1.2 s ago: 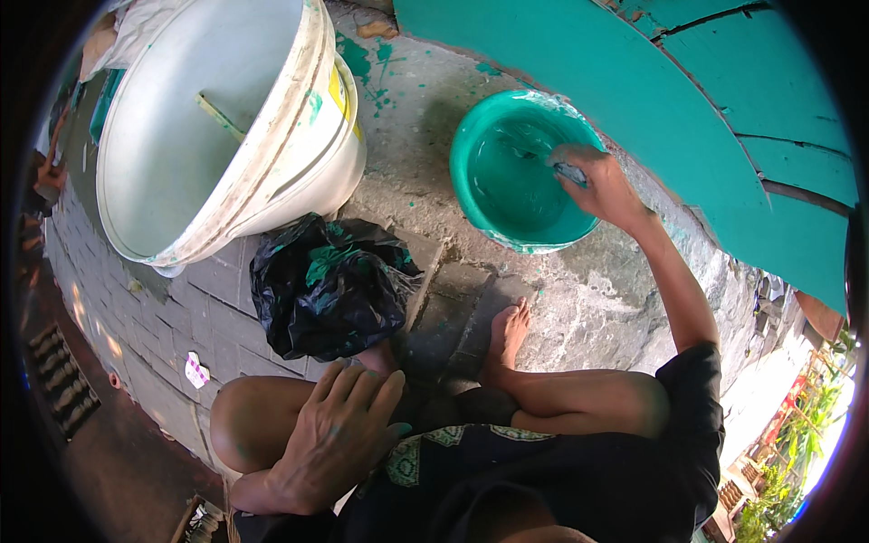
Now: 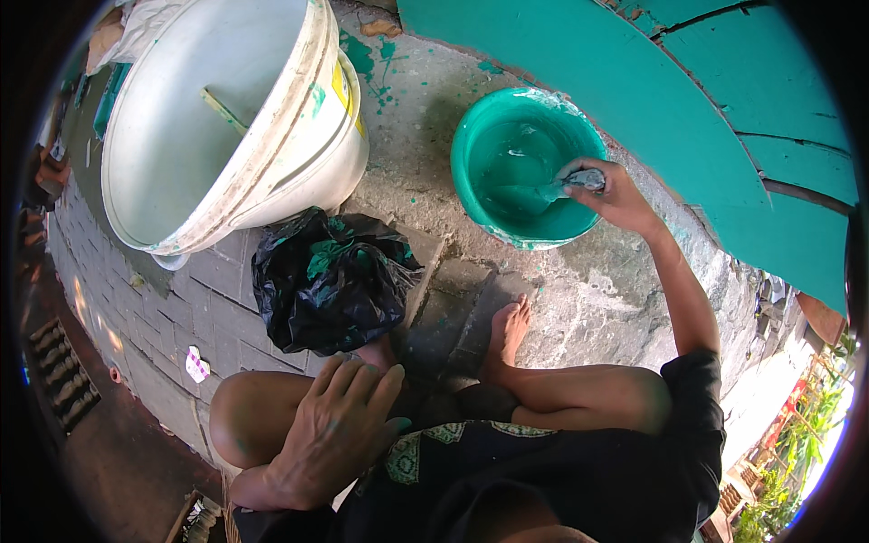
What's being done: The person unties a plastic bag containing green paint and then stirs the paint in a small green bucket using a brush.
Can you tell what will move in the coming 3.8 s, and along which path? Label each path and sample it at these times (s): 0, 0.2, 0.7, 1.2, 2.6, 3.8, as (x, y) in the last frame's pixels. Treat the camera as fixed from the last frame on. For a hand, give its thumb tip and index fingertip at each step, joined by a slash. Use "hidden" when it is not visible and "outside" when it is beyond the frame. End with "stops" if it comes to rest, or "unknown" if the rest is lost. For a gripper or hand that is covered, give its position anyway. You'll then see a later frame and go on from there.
paint-covered brush: (568, 185) (576, 178) (558, 204) (514, 211) (532, 196) (578, 184)
right hand: (568, 192)/(562, 179) (581, 181)/(575, 170) (562, 214)/(557, 199) (510, 224)/(505, 202) (526, 205)/(524, 187) (592, 170)/(593, 164)

